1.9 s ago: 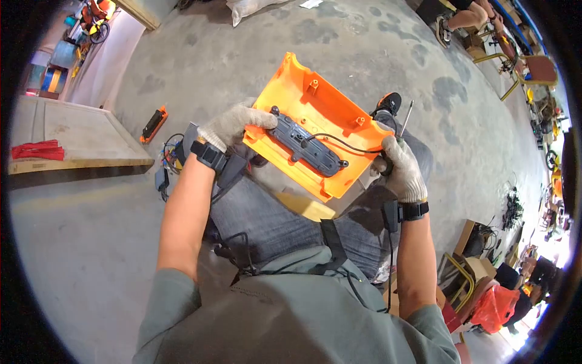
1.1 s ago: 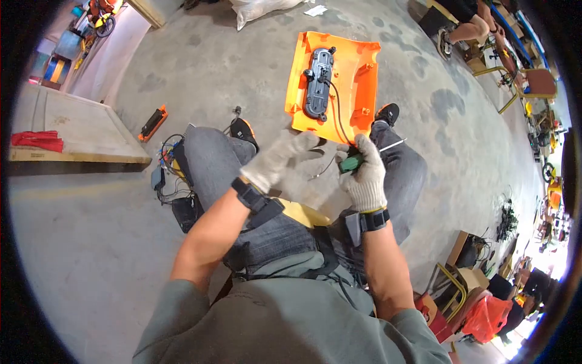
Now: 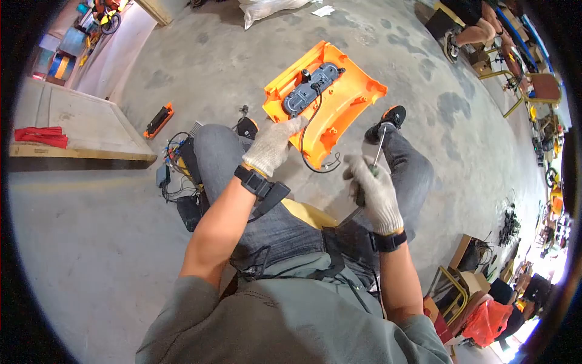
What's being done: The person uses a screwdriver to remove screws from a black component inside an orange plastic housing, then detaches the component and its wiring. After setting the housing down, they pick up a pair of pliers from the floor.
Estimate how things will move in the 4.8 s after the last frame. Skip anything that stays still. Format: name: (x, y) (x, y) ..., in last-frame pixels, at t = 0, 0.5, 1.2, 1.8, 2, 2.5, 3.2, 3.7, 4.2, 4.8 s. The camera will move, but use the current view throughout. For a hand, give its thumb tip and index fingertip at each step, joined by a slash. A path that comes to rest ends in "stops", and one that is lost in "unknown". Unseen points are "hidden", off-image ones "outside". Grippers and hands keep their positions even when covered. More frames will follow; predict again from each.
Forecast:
orange plastic housing with black wired component: (325, 103) (341, 125) (349, 125) (353, 127) (352, 129) (347, 133) (365, 128) (339, 149) (322, 158) (323, 150)
green-handled screwdriver: (373, 170) (369, 157) (372, 155) (375, 155) (375, 156) (375, 156) (377, 149) (363, 157) (359, 165) (368, 156)
left hand: (303, 118)/(305, 108) (318, 140)/(323, 119) (309, 151)/(304, 144) (294, 116)/(292, 114) (304, 123)/(299, 119) (319, 132)/(313, 117) (331, 147)/(334, 141) (354, 106)/(359, 103) (311, 86)/(299, 79) (307, 129)/(315, 123)
right hand: (354, 160)/(347, 168) (350, 149)/(348, 146) (356, 147)/(355, 140) (361, 147)/(358, 141) (361, 149)/(358, 143) (357, 154)/(352, 148) (362, 146)/(364, 141) (348, 160)/(348, 150) (343, 173)/(337, 167) (353, 163)/(348, 163)

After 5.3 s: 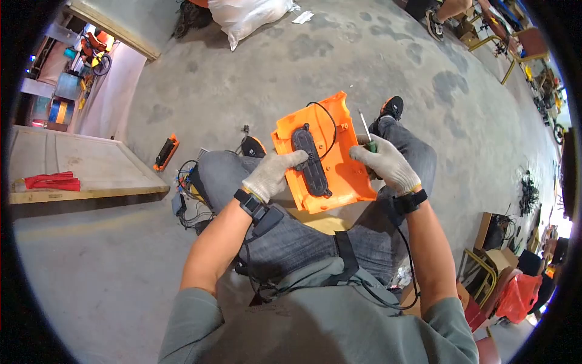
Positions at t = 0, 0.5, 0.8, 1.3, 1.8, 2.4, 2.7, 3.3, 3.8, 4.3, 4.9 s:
orange plastic housing with black wired component: (324, 157) (324, 162) (323, 162) (318, 150) (317, 149) (313, 132) (294, 114) (239, 96) (236, 124) (240, 121) (288, 90)
green-handled screwdriver: (371, 145) (360, 135) (360, 136) (368, 155) (365, 159) (368, 148) (369, 128) (335, 133) (318, 132) (316, 131) (384, 119)
left hand: (306, 155)/(311, 143) (308, 158)/(314, 148) (308, 158)/(313, 148) (300, 148)/(305, 140) (290, 133)/(300, 132) (306, 147)/(310, 137) (280, 127)/(286, 120) (226, 97)/(233, 102) (217, 115)/(218, 127) (226, 116)/(221, 126) (282, 103)/(285, 104)
right hand: (353, 151)/(352, 145) (339, 146)/(346, 140) (340, 144)/(351, 138) (352, 162)/(357, 164) (351, 172)/(348, 167) (352, 159)/(348, 153) (355, 130)/(348, 135) (328, 132)/(332, 136) (314, 133)/(316, 131) (315, 133)/(316, 131) (372, 117)/(370, 114)

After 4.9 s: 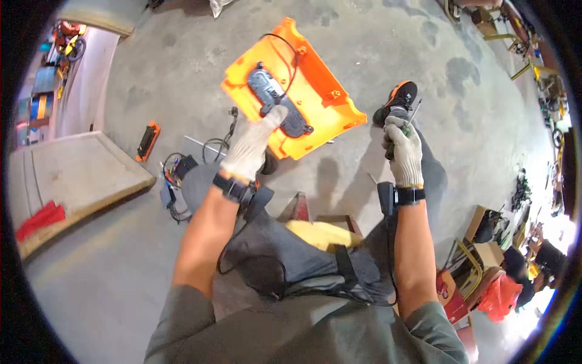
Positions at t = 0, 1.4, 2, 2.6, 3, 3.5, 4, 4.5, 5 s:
orange plastic housing with black wired component: (289, 89) (328, 139) (331, 137) (333, 137) stops
green-handled screwdriver: (403, 130) (358, 178) (353, 177) (351, 177) (353, 177) (349, 177) (348, 176) (353, 178) (346, 178)
left hand: (281, 110)/(284, 106) (323, 157)/(316, 153) stops
right hand: (390, 127)/(387, 121) (343, 182)/(349, 174) (339, 182)/(343, 173) (338, 182)/(344, 175) (339, 182)/(346, 174) (339, 182)/(345, 177) (337, 180)/(345, 174) (338, 183)/(345, 175) (337, 181)/(346, 179)

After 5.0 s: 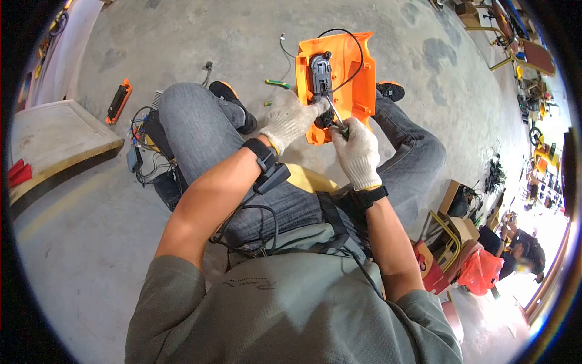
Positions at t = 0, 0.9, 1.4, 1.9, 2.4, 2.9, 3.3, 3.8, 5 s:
orange plastic housing with black wired component: (336, 86) (332, 85) (329, 78) (333, 77) (335, 77) (330, 71) (332, 70) (335, 71) (333, 75)
green-handled screwdriver: (343, 127) (335, 125) (394, 125) (386, 135) (380, 140) (388, 137) (370, 137) (359, 133) (354, 129)
left hand: (325, 106)/(315, 100) (325, 103)/(314, 103) (323, 94)/(319, 94) (325, 102)/(324, 93) (332, 110)/(333, 103) (325, 106)/(324, 94) (321, 105)/(317, 91) (320, 104)/(313, 90) (318, 107)/(309, 89)
right hand: (334, 130)/(343, 129) (332, 129)/(342, 128) (382, 115)/(387, 116) (380, 115)/(377, 116) (380, 117)/(373, 121) (384, 143)/(382, 125) (377, 150)/(372, 125) (371, 144)/(363, 129) (364, 139)/(369, 110)

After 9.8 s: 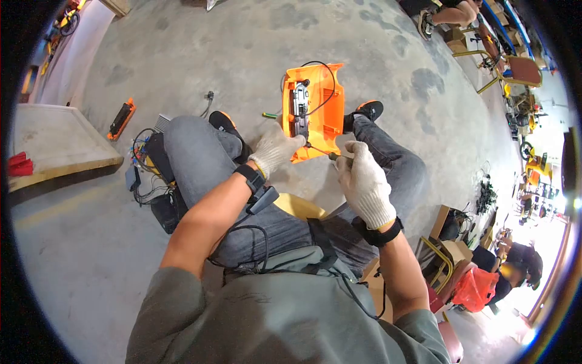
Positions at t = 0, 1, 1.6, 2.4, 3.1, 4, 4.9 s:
right hand: (342, 165)/(350, 147) (342, 163)/(353, 144) (341, 163)/(356, 136) (341, 167)/(355, 139) (341, 164)/(353, 142) (344, 165)/(358, 145) (347, 165)/(359, 141)

